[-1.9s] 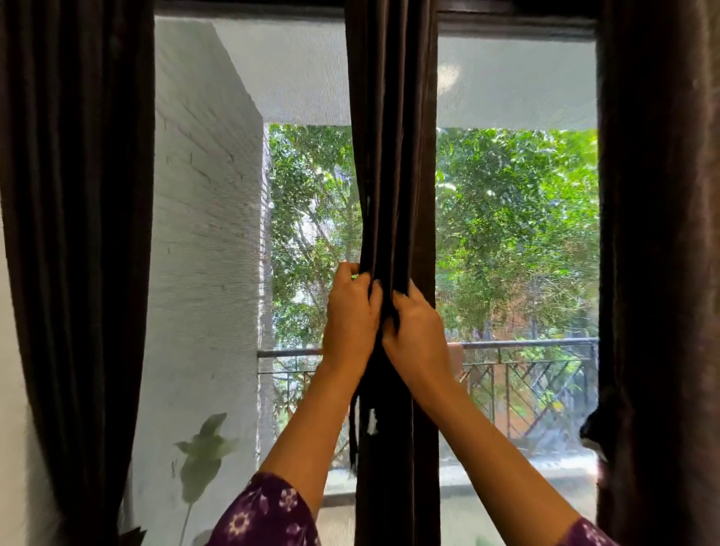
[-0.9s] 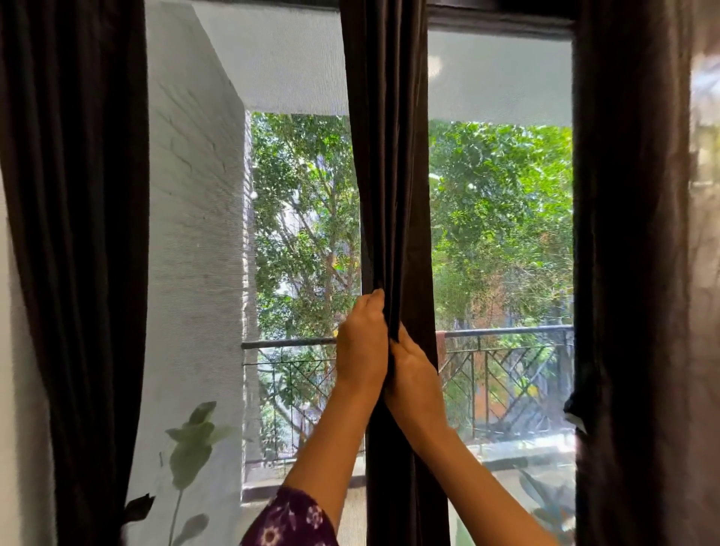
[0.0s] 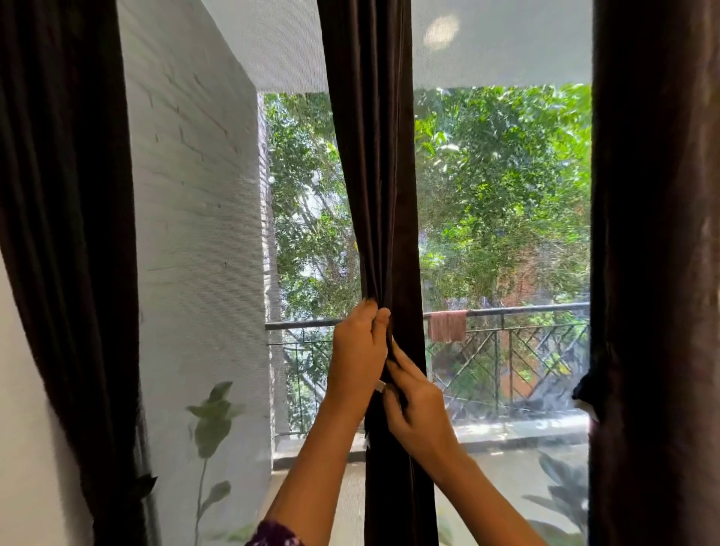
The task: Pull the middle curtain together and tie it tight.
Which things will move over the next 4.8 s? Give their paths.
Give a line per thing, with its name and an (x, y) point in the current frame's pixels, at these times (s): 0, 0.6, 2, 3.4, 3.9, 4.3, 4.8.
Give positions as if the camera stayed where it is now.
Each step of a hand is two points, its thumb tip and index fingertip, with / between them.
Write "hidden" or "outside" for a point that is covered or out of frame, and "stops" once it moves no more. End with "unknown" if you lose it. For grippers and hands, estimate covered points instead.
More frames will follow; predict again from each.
dark brown curtain: (385, 265) (385, 267) (382, 282) (394, 283) (392, 286) (390, 288) (394, 282)
dark fabric tie-back strap: hidden hidden (364, 377) (353, 378) (404, 311) (395, 310) (419, 308)
left hand: (384, 306)/(381, 326) (365, 311)/(368, 328) (364, 315)/(366, 297) (371, 320)/(384, 310) (377, 306)/(385, 310) (354, 307)/(350, 307) (386, 312)/(402, 319)
right hand: (388, 383)/(378, 345) (400, 319)/(402, 297) (379, 321)/(372, 338) (371, 356)/(393, 308) (412, 311)/(407, 344) (412, 315)/(412, 352) (420, 312)/(422, 347)

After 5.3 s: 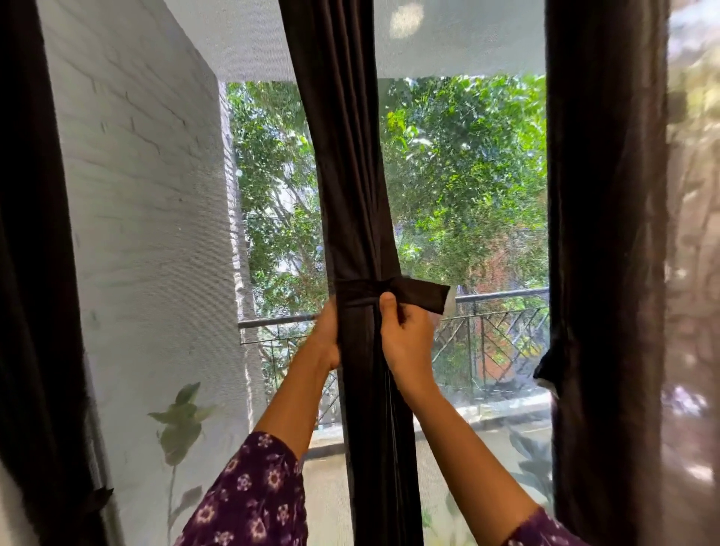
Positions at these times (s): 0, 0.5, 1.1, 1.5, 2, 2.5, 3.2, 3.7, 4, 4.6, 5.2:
dark brown curtain: (362, 257) (370, 262) (371, 266) (367, 266) (368, 267) (380, 251) (397, 250) (378, 253) (361, 258) (339, 266) (339, 259)
dark fabric tie-back strap: (390, 290) (401, 291) (403, 291) (397, 289) (405, 293) (412, 269) (436, 268) (409, 283) (379, 296) (345, 296) (346, 293)
left hand: (353, 285)/(385, 300) (366, 303)/(405, 299) (383, 304)/(397, 299) (372, 301)/(398, 317) (332, 276)/(381, 321) (337, 277)/(362, 298) (431, 280)/(440, 274) (412, 284)/(421, 320) (389, 298)/(384, 317) (358, 304)/(357, 307) (371, 309)/(356, 313)
right hand: (385, 291)/(382, 315) (397, 294)/(402, 329) (403, 296)/(409, 291) (399, 297)/(402, 296) (415, 303)/(401, 287) (410, 271)/(404, 265) (438, 263)/(431, 268) (420, 278)/(417, 272) (392, 312)/(400, 310) (356, 293)/(356, 311) (352, 284)/(346, 289)

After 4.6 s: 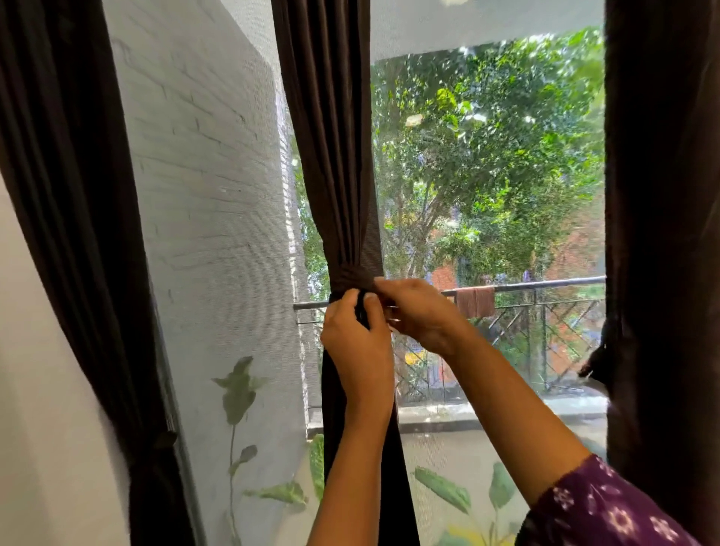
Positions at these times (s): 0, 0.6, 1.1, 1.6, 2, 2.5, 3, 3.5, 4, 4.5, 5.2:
dark brown curtain: (350, 253) (354, 246) (360, 249) (376, 248) (375, 248) (377, 247) (382, 243) (371, 243) (366, 246) (367, 246) (379, 251)
dark fabric tie-back strap: (356, 283) (358, 280) (363, 279) (381, 280) (380, 276) (381, 271) (384, 268) (370, 274) (370, 277) (371, 285) (385, 283)
left hand: (366, 290)/(367, 293) (379, 296)/(363, 299) (377, 294)/(369, 295) (376, 307)/(421, 320) (402, 298)/(410, 295) (401, 293)/(405, 289) (404, 308)/(410, 306) (380, 286)/(352, 272) (364, 288)/(357, 267) (365, 304)/(360, 289) (393, 300)/(378, 284)
right hand: (368, 280)/(367, 297) (367, 271)/(361, 276) (374, 260)/(376, 255) (375, 262)/(376, 263) (382, 259)/(380, 268) (384, 234)/(389, 242) (391, 228)/(390, 229) (375, 311)/(382, 297) (397, 305)/(387, 287) (393, 317)/(387, 308) (393, 251)/(400, 250)

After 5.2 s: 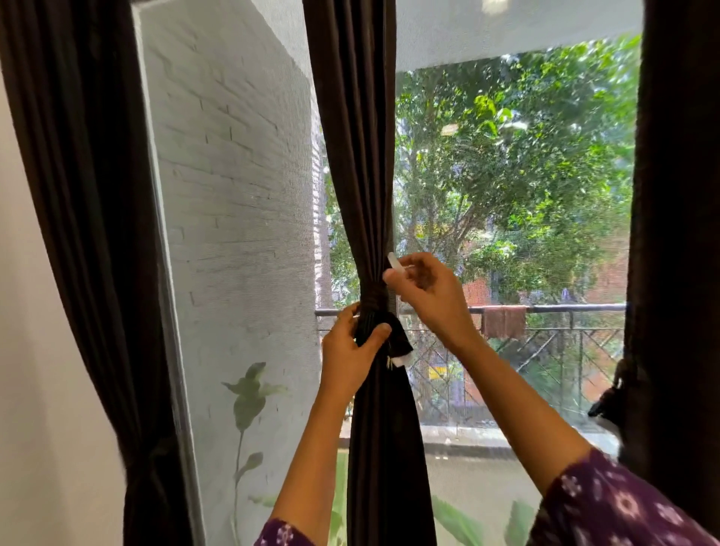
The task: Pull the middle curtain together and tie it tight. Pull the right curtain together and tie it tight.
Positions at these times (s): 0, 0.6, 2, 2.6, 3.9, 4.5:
dark brown curtain: (372, 270) (375, 263) (364, 268) (344, 250) outside outside
dark fabric tie-back strap: (377, 304) (379, 296) (374, 305) (364, 277) stops
dark brown curtain: (676, 270) (676, 270) (676, 270) (676, 270) (676, 270) outside
left hand: (387, 323)/(373, 304) (411, 332)/(400, 332) (379, 324)/(390, 332) (372, 282)/(340, 260) outside (681, 32)/(611, 14)
right hand: (386, 270)/(397, 269) (398, 261)/(396, 264) (385, 330)/(390, 339) (401, 284)/(405, 272) outside outside/(710, 77)

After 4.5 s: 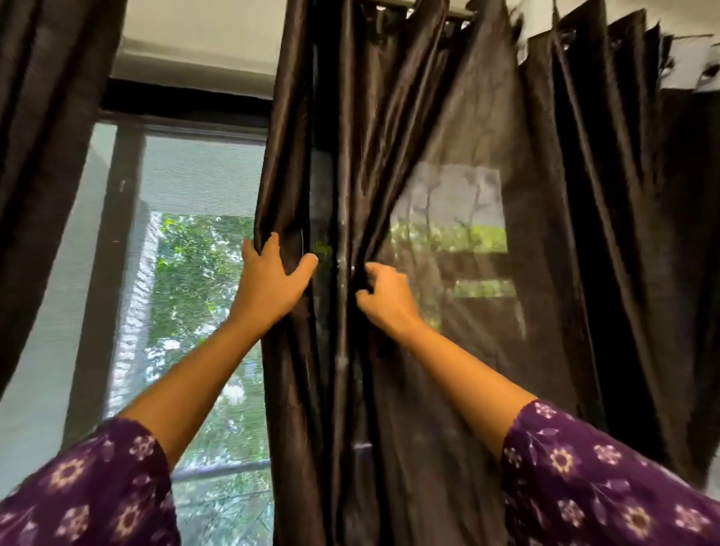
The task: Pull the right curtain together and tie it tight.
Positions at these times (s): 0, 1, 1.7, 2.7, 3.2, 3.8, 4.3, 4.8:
dark brown curtain: (377, 281) (428, 380) (197, 358) (423, 252) (422, 272) (356, 332) (354, 405) (373, 451)
left hand: (311, 251)/(273, 227) (307, 275)/(311, 230) (154, 259)/(164, 218) (393, 207)/(387, 213) (375, 230)/(363, 235) (337, 347)/(340, 331) (343, 426)/(351, 398) (353, 534)/(366, 496)
right hand: (365, 296)/(360, 280) (439, 277)/(473, 247) (193, 236)/(206, 225) (396, 256)/(394, 225) (396, 259)/(391, 251) (354, 357)/(342, 343) (355, 434)/(345, 397) outside/(349, 498)

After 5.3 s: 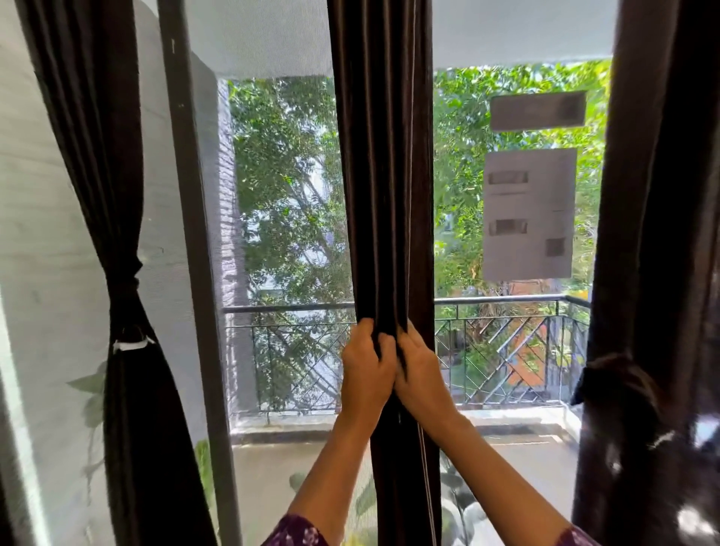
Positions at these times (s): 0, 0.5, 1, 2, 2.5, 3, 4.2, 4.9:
dark brown curtain: (389, 270) (398, 294) (392, 300) (389, 296) (388, 292) stops
left hand: (382, 331)/(386, 333) (386, 356)/(396, 348) (387, 378)/(381, 339) (396, 375)/(398, 386) unknown
right hand: (388, 345)/(384, 310) (396, 359)/(394, 327) (382, 391)/(382, 352) (366, 444)/(375, 381) (425, 342)/(438, 319) (399, 375)/(397, 355) (419, 365)/(417, 384) (419, 411)/(425, 369)

